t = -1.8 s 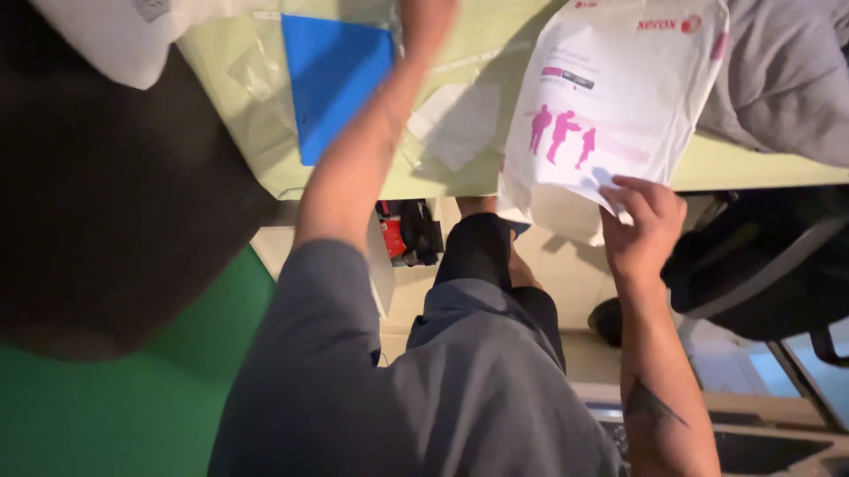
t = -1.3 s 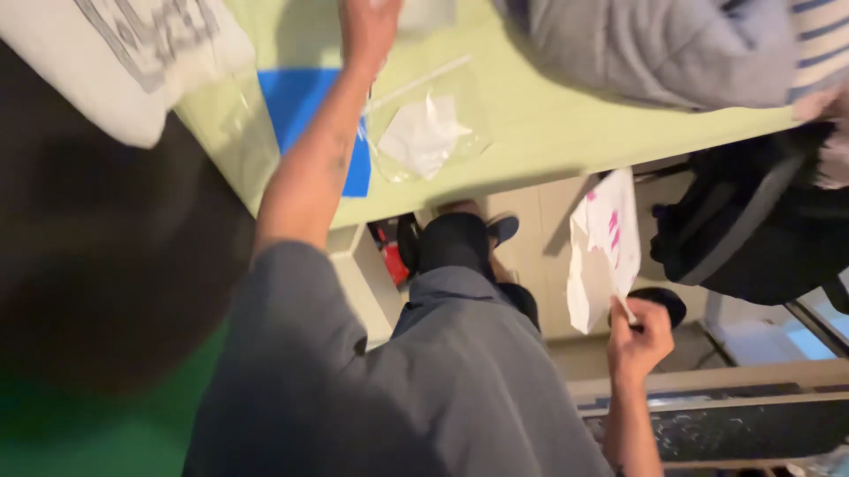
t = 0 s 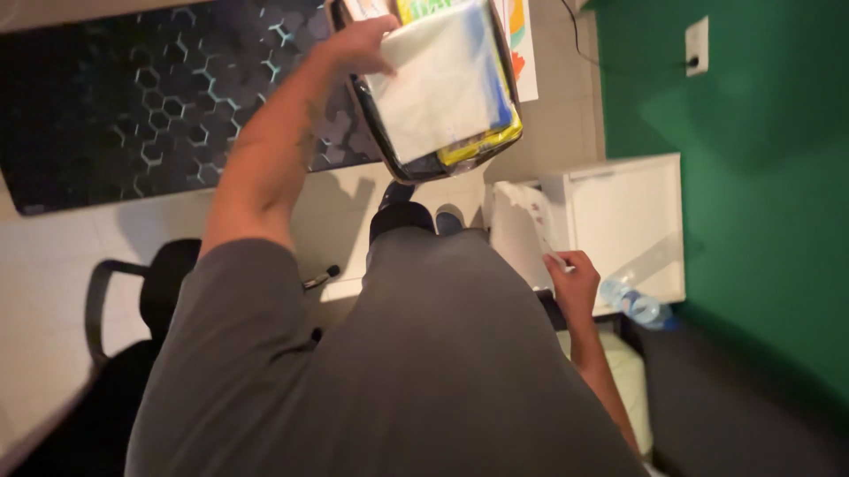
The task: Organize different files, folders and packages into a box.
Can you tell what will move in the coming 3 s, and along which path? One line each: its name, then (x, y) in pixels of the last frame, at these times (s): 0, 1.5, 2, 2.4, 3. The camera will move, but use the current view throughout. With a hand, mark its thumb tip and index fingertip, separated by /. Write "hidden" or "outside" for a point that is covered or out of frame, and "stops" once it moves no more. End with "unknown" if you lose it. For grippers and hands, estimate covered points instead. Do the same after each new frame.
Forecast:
white Xerox paper wrapper: (520, 232) outside (430, 469) outside outside
brown box of files and packages: (431, 86) (571, 290) hidden hidden hidden
clear plastic bag with white paper: (521, 407) (521, 407) (505, 421) (533, 420) outside
left hand: (392, 76)/(400, 36) (428, 452)/(428, 474) (505, 392)/(516, 423) (539, 414)/(546, 424) (487, 475)/outside
right hand: (543, 259)/(552, 258) outside outside outside outside

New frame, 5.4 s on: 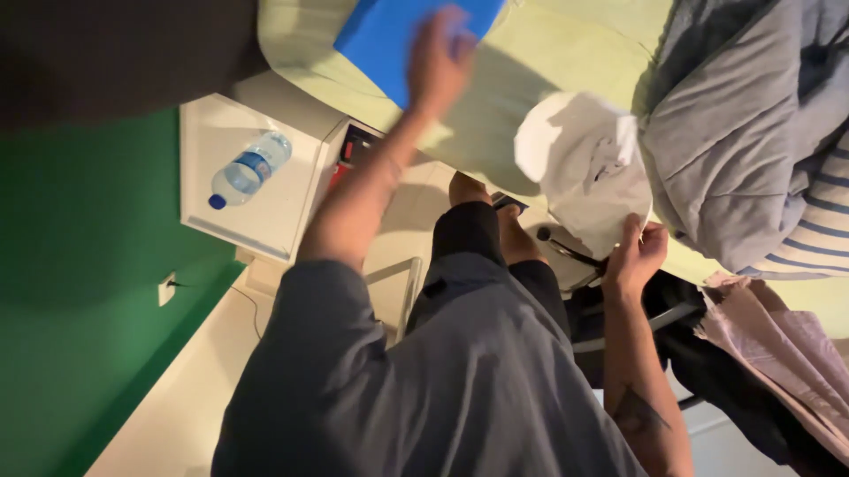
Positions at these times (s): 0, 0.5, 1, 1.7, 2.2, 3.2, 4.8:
white Xerox paper wrapper: (590, 166) (621, 150) (619, 178) (658, 307) (706, 382) (723, 343) (610, 203)
blue plastic folder: (398, 40) (395, 49) (401, 204) (614, 451) (614, 386) (629, 397) (591, 177)
left hand: (472, 46)/(460, 28) (363, 29)/(353, 15) (346, 164)/(344, 146) (562, 348)/(532, 324) (635, 313)/(660, 318) (703, 331)/(718, 307) unknown
right hand: (634, 217)/(634, 226) (655, 211)/(656, 221) (671, 221)/(671, 229) (682, 313)/(679, 317) (670, 365)/(677, 371) (693, 447)/(759, 425) (647, 243)/(637, 247)

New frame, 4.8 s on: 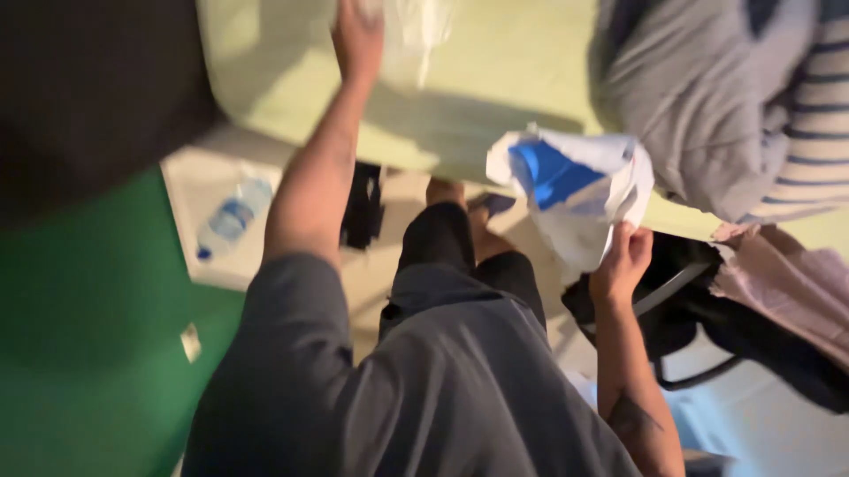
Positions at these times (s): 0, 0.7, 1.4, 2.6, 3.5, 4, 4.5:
white Xerox paper wrapper: (584, 192) (537, 450) outside outside outside outside outside
blue plastic folder: (554, 172) (553, 429) outside outside hidden hidden hidden
clear punched sheet protector: hidden (610, 357) outside outside stops
clear punched sheet protector: hidden (615, 384) outside outside stops
right hand: (628, 225)/(620, 231) (517, 473)/(515, 468) outside outside outside outside outside

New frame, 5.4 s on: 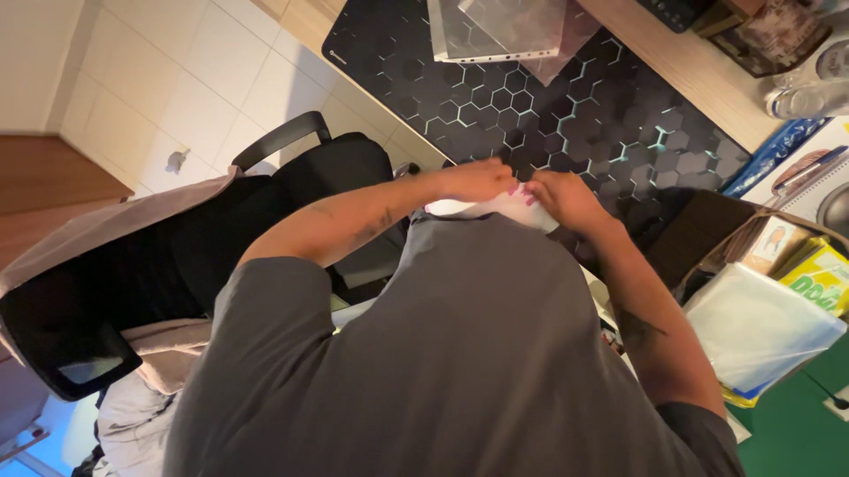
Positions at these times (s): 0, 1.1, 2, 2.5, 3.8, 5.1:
white Xerox paper wrapper: (501, 208) (485, 205) (497, 210) (479, 221) (411, 52) (445, 70)
clear punched sheet protector: (537, 29) (537, 29) (537, 29) (537, 29) (584, 66) (593, 155)
left hand: (513, 189)/(506, 190) (488, 212)/(479, 198) (488, 219)/(476, 208) (451, 238)/(447, 210) (370, 54)/(369, 43) (403, 67)/(399, 52)
right hand: (528, 187)/(537, 191) (505, 208)/(512, 206) (518, 224)/(531, 214) (509, 226)/(516, 222) (521, 131)/(540, 122) (601, 205)/(603, 200)

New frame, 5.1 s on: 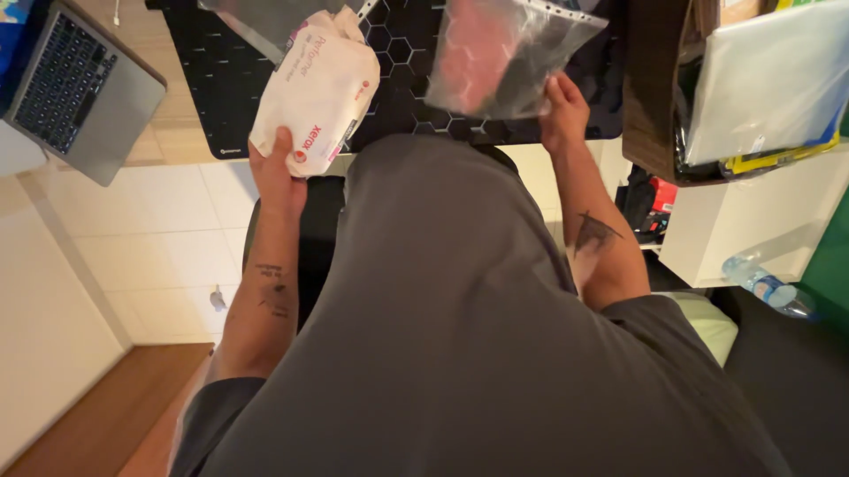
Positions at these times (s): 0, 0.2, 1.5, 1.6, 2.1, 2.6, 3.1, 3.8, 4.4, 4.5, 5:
white Xerox paper wrapper: (318, 95) (325, 97) (391, 114) (396, 105) (418, 103) (436, 74) (426, 60) (429, 138) (418, 91) (427, 85) (424, 72)
clear punched sheet protector: (504, 56) (547, 52) (492, 48) (485, 48) (468, 72) (452, 69) (439, 63) (444, 125) (429, 76) (437, 73) (432, 58)
left hand: (282, 128)/(270, 116) (290, 130)/(277, 115) (366, 112)/(353, 101) (366, 108)/(359, 100) (393, 105)/(382, 97) (402, 94)/(389, 75) (393, 84)/(376, 65) (414, 125)/(406, 95) (397, 91)/(388, 83) (400, 89)/(390, 83) (435, 73)/(425, 38)
right hand: (555, 76)/(554, 69) (563, 62)/(569, 59) (469, 74)/(471, 72) (464, 78)/(465, 73) (436, 102)/(432, 94) (400, 125)/(398, 117) (381, 131)/(384, 123) (413, 85)/(418, 48) (432, 85)/(425, 53) (441, 94)/(438, 55) (449, 79)/(445, 31)

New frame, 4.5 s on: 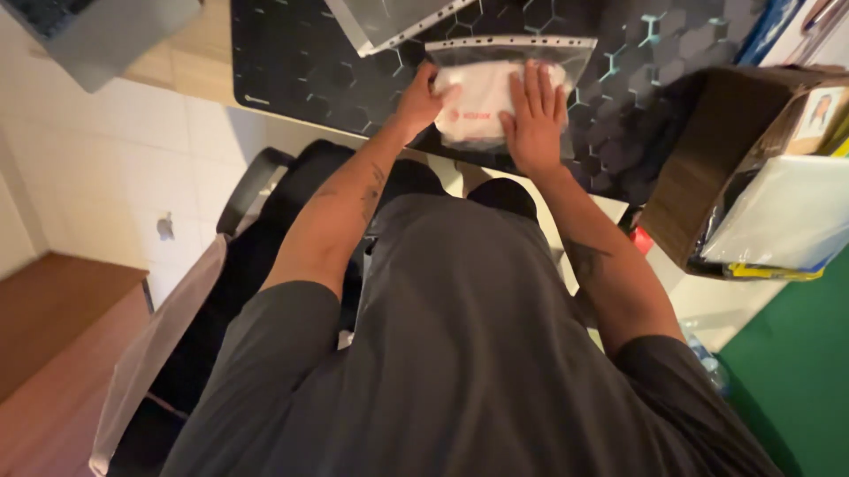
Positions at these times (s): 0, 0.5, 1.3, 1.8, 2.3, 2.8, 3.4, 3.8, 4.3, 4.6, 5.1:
white Xerox paper wrapper: (494, 102) (507, 79) (525, 30) (524, 83) (518, 138) (490, 182) (499, 110) (494, 88) stops
clear punched sheet protector: (507, 93) (521, 67) (539, 23) (535, 73) (529, 132) (507, 173) (515, 101) (512, 82) stops
clear punched sheet protector: (391, 19) (391, 19) (391, 19) (391, 19) (391, 19) (391, 19) (391, 19) (386, 1) outside (319, 27) (372, 56)
left hand: (456, 90)/(446, 79) (501, 89)/(504, 51) (508, 99)/(514, 58) (498, 107)/(499, 56) (461, 133)/(459, 86) (382, 222)/(381, 220) (345, 151)/(345, 146) (352, 57)/(361, 30) outside (222, 18)/(225, 11) (282, 44)/(291, 40)
right hand: (502, 114)/(514, 76) (514, 102)/(529, 53) (487, 97)/(517, 49) (508, 110)/(544, 63) (518, 140)/(556, 89) (520, 194)/(525, 160) (522, 140)/(510, 109) (500, 153)/(508, 123) (451, 66)/(492, 21) (394, 19)/(401, 2) (442, 58)/(448, 28)

